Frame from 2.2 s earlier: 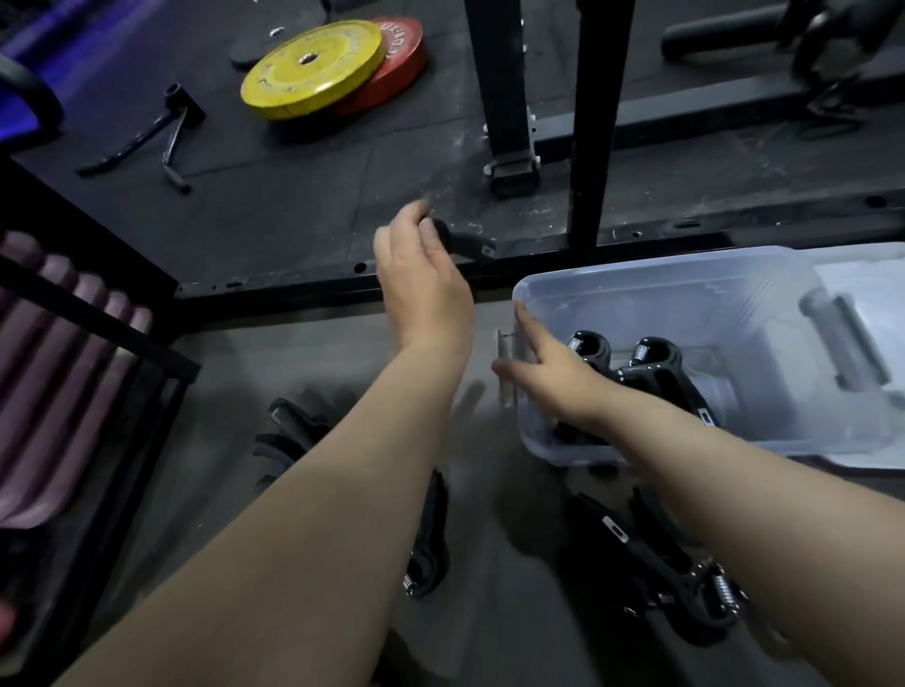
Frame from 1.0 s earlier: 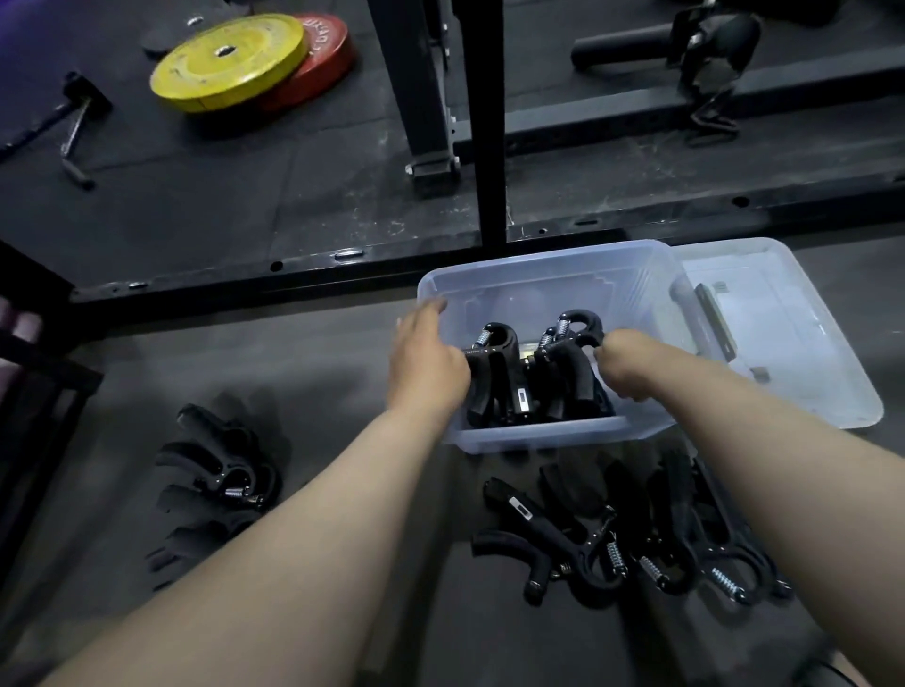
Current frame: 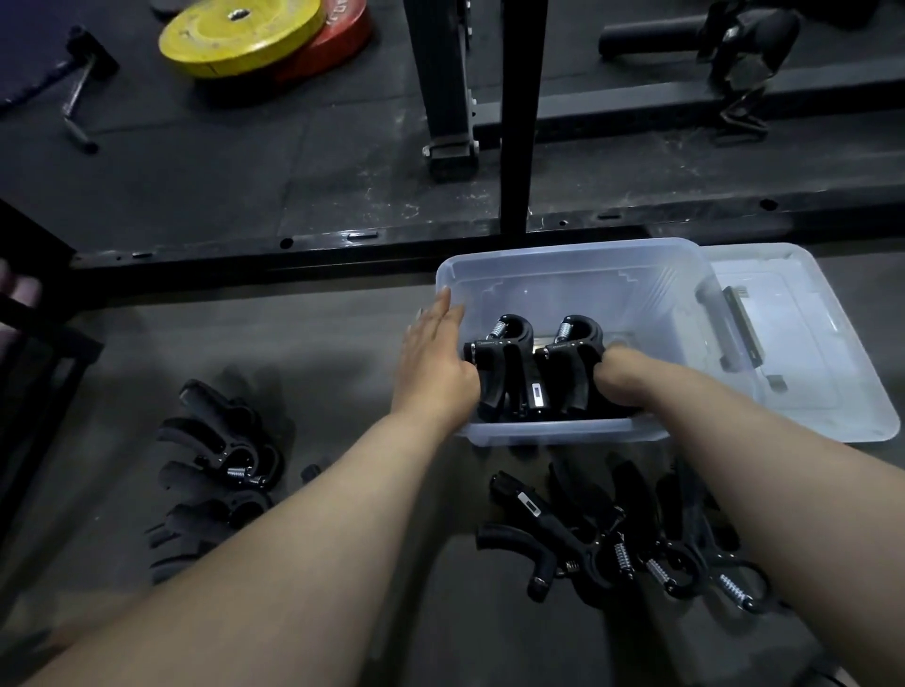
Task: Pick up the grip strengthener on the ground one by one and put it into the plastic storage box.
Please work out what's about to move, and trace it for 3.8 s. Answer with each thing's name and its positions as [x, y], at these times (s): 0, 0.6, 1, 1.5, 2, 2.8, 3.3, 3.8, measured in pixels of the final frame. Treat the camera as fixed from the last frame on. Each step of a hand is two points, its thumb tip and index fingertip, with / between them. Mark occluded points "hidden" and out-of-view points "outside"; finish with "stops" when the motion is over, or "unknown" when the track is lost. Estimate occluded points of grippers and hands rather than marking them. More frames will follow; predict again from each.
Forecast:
black grip strengthener: [221, 428] [221, 428] [201, 421] [204, 402] [338, 280] [470, 365] [511, 343] [503, 349]
left hand: [450, 361]/[457, 299] [413, 345]/[403, 309] [275, 434]/[248, 421] [250, 435]/[236, 403] [318, 274]/[328, 278] [482, 310]/[465, 308] [433, 322]/[427, 296] [436, 325]/[430, 303]
right hand: [598, 365]/[611, 360] [453, 317]/[470, 297] [408, 346]/[444, 279] [412, 347]/[445, 282] [413, 350]/[446, 286] [485, 346]/[470, 329] [554, 342]/[567, 375] [531, 352]/[552, 337]

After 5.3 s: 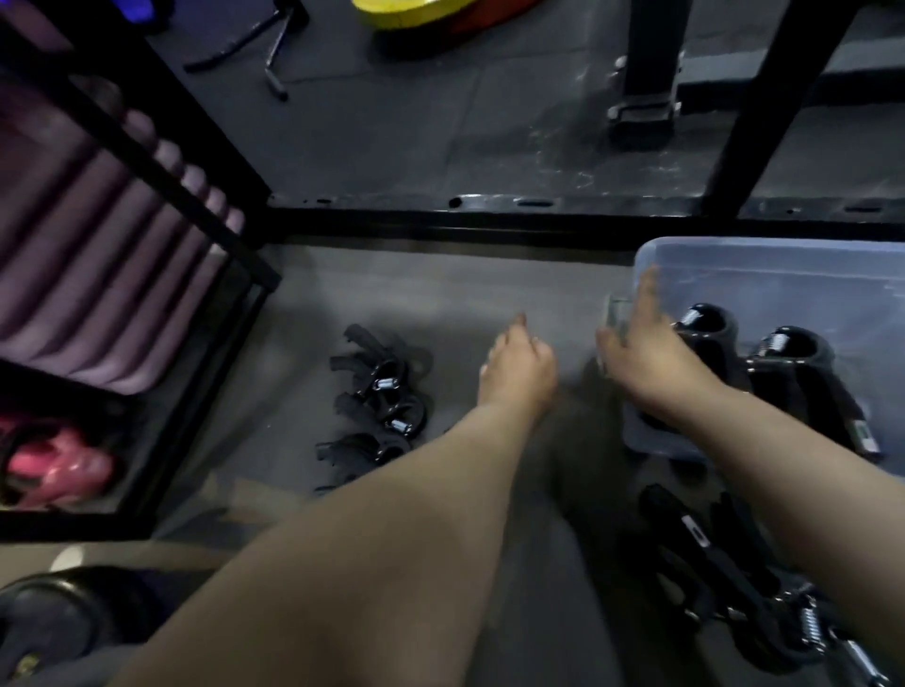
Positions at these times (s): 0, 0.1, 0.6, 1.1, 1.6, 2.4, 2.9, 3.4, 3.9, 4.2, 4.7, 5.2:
black grip strengthener: [373, 365] [373, 365] [372, 358] [411, 311] [577, 253] [876, 331] [809, 373] [801, 374] [771, 378] [823, 379] stops
black grip strengthener: [379, 411] [379, 411] [379, 411] [379, 411] [379, 411] [379, 411] [379, 411] [379, 411] [379, 411] [379, 411] [385, 383] [389, 378]
left hand: [533, 341]/[518, 319] [479, 354]/[464, 342] [427, 390]/[399, 378] [421, 295]/[414, 310] [511, 186]/[531, 223] [669, 318]/[673, 270] [658, 344]/[665, 283] [657, 352]/[666, 284] [666, 326]/[667, 280] [525, 351]/[506, 325] [429, 406]/[401, 402] [424, 424]/[405, 398]
right hand: [594, 329]/[651, 263] [600, 326]/[654, 261] [610, 326]/[651, 254] [613, 326]/[657, 256] [690, 282]/[665, 265] [898, 340]/outside [849, 379]/[853, 381] [840, 380]/[832, 382] [804, 329]/[831, 322] [646, 290]/[669, 254] [604, 310]/[634, 250] [602, 312]/[633, 250]

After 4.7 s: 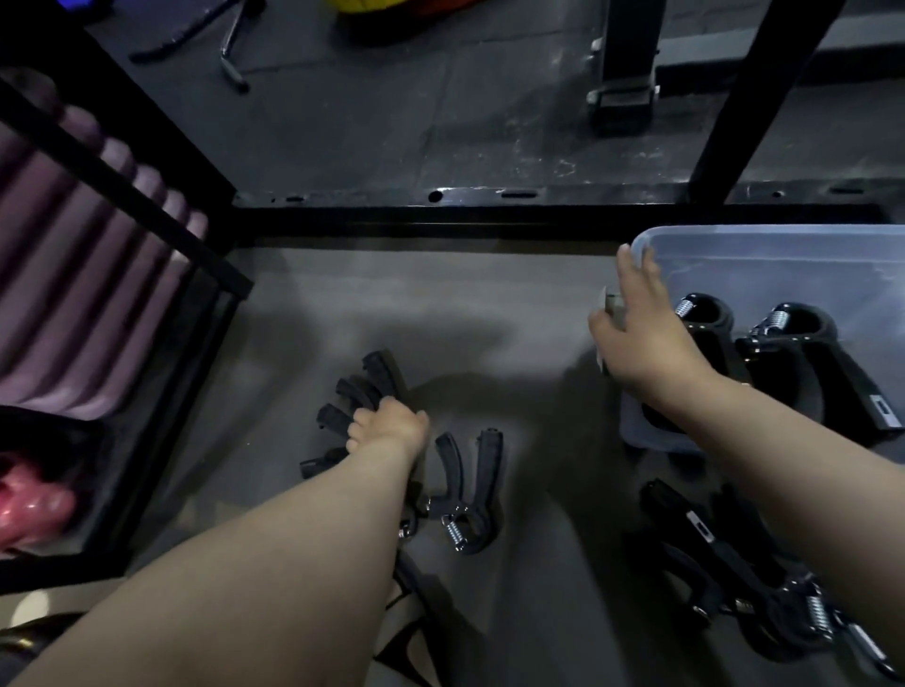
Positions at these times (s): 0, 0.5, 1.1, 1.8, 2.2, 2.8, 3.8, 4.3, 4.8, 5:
black grip strengthener: [371, 392] [373, 388] [463, 293] [643, 296] [747, 308] [695, 331] [684, 334] [718, 341] stops
black grip strengthener: [334, 422] [334, 422] [334, 422] [334, 422] [334, 422] [334, 422] [334, 422] [360, 435] [357, 428] [367, 427]
left hand: [419, 414]/[389, 410] [415, 432]/[393, 406] [450, 281]/[442, 267] [610, 205]/[598, 203] [644, 292]/[632, 257] [640, 313]/[620, 270] [635, 314]/[617, 270] [429, 421]/[406, 405] [402, 446]/[367, 439] [409, 453]/[367, 441]
right hand: [599, 306]/[627, 242] [597, 308]/[626, 242] [601, 305]/[628, 240] [713, 267]/[686, 275] [806, 333]/[813, 353] [750, 341]/[745, 331] [708, 314]/[722, 303] [606, 315]/[633, 257] stops

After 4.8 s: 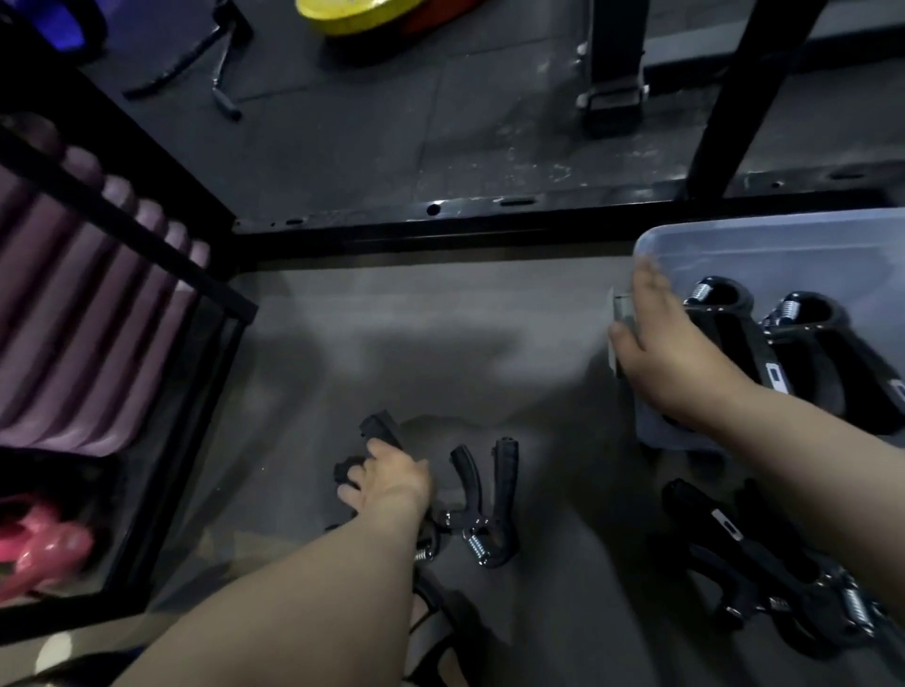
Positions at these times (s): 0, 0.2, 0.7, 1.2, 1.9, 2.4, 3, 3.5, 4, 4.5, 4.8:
black grip strengthener: [371, 446] [381, 445] [408, 450] [565, 247] [771, 339] [882, 308] [838, 349] [841, 350] [899, 372] stops
black grip strengthener: [485, 507] [485, 507] [485, 507] [485, 507] [485, 507] hidden hidden hidden hidden [483, 488] [486, 481]
left hand: [417, 461]/[382, 456] [425, 468]/[382, 458] [424, 477]/[405, 469] [516, 236]/[543, 250] [789, 277]/[770, 297] [677, 318]/[678, 270] [669, 337]/[671, 280] [672, 339]/[674, 282] [613, 332]/[591, 287] [518, 508]/[454, 487] [536, 518]/[466, 490]
right hand: [613, 321]/[641, 254] [614, 323]/[642, 254] [613, 324]/[644, 257] [629, 318]/[642, 260] [764, 322]/[740, 278] outside outside [880, 357]/[867, 355] [740, 310]/[741, 298] [620, 350]/[657, 277] [621, 350]/[659, 277]

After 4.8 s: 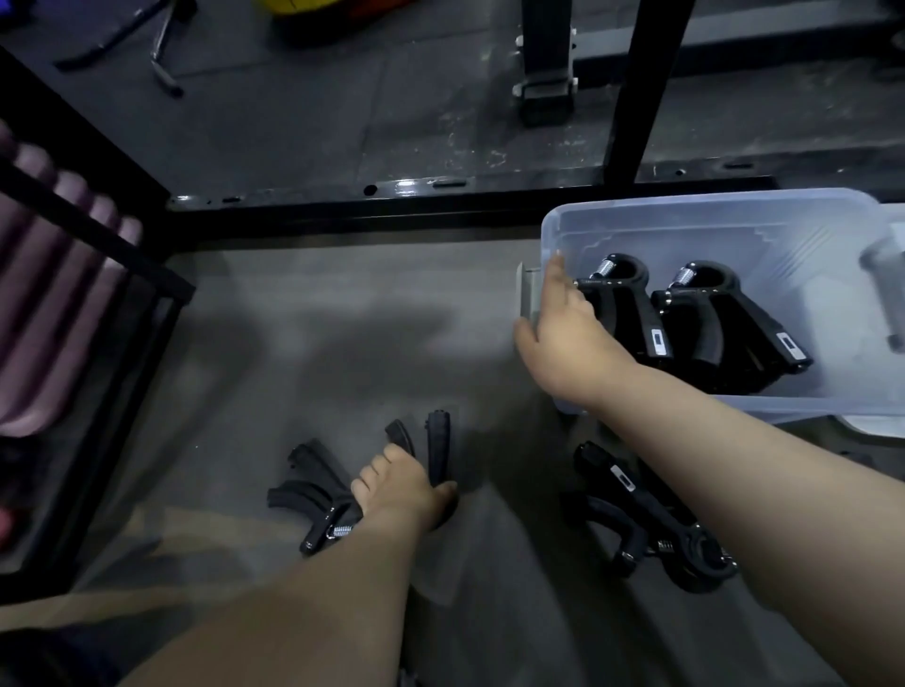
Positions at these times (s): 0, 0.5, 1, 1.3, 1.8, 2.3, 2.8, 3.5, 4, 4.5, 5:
black grip strengthener: [426, 456] [457, 341] [586, 240] [625, 236] [620, 233] [678, 222] [641, 277] [635, 293] [636, 290] [621, 298] [626, 298]
left hand: [459, 482]/[395, 459] [486, 352]/[441, 336] [561, 285]/[589, 215] [604, 259]/[602, 176] [558, 211]/[558, 212] [556, 257]/[545, 226] [547, 296]/[534, 250] [547, 297]/[533, 250] [578, 305]/[576, 331] [580, 311]/[587, 347] [581, 313]/[587, 347]
right hand: [523, 317]/[559, 250] [524, 311]/[557, 251] [641, 142]/[595, 184] [653, 193]/[635, 213] [650, 203]/[631, 221] [677, 233]/[666, 234] [654, 271]/[648, 285] [650, 302]/[655, 310] [617, 333]/[642, 314] [629, 325]/[660, 297] [633, 300]/[655, 290]

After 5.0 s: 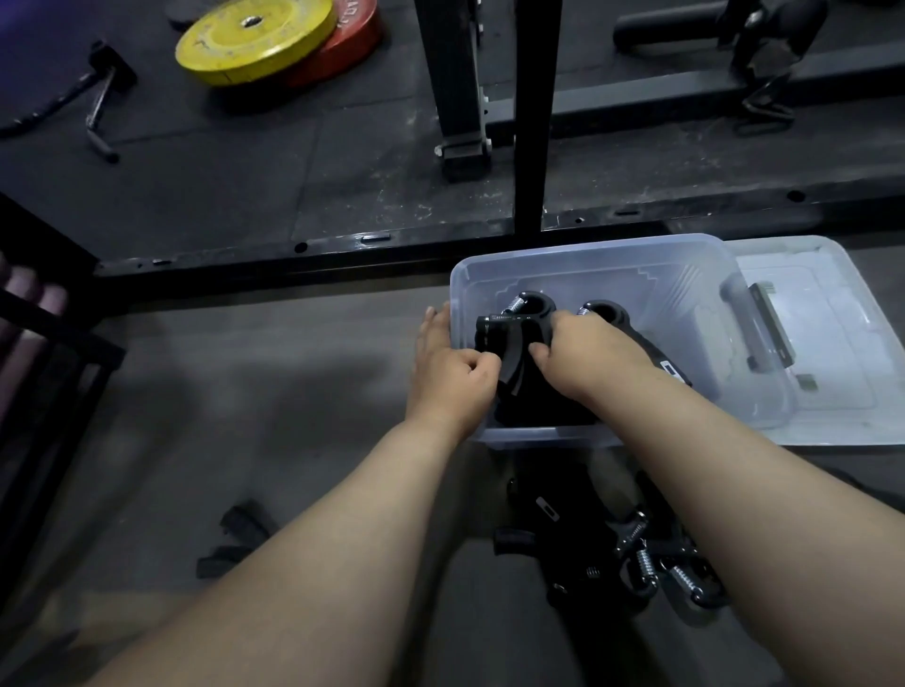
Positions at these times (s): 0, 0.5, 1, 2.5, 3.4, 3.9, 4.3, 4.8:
black grip strengthener: [240, 538] [240, 538] [240, 538] [304, 470] [374, 259] [651, 302] [735, 357] [638, 348]
left hand: [487, 357]/[494, 388] [464, 342]/[445, 299] [463, 354]/[445, 299] [318, 502]/[297, 470] [440, 276]/[404, 248] [476, 340]/[511, 284] [467, 366]/[486, 322] [476, 349]/[479, 309]
right hand: [534, 341]/[555, 330] [540, 345]/[554, 337] [507, 324]/[516, 303] [442, 350]/[449, 298] [493, 269]/[472, 289] [586, 283]/[590, 288] [653, 335]/[655, 329] [630, 328]/[628, 333]

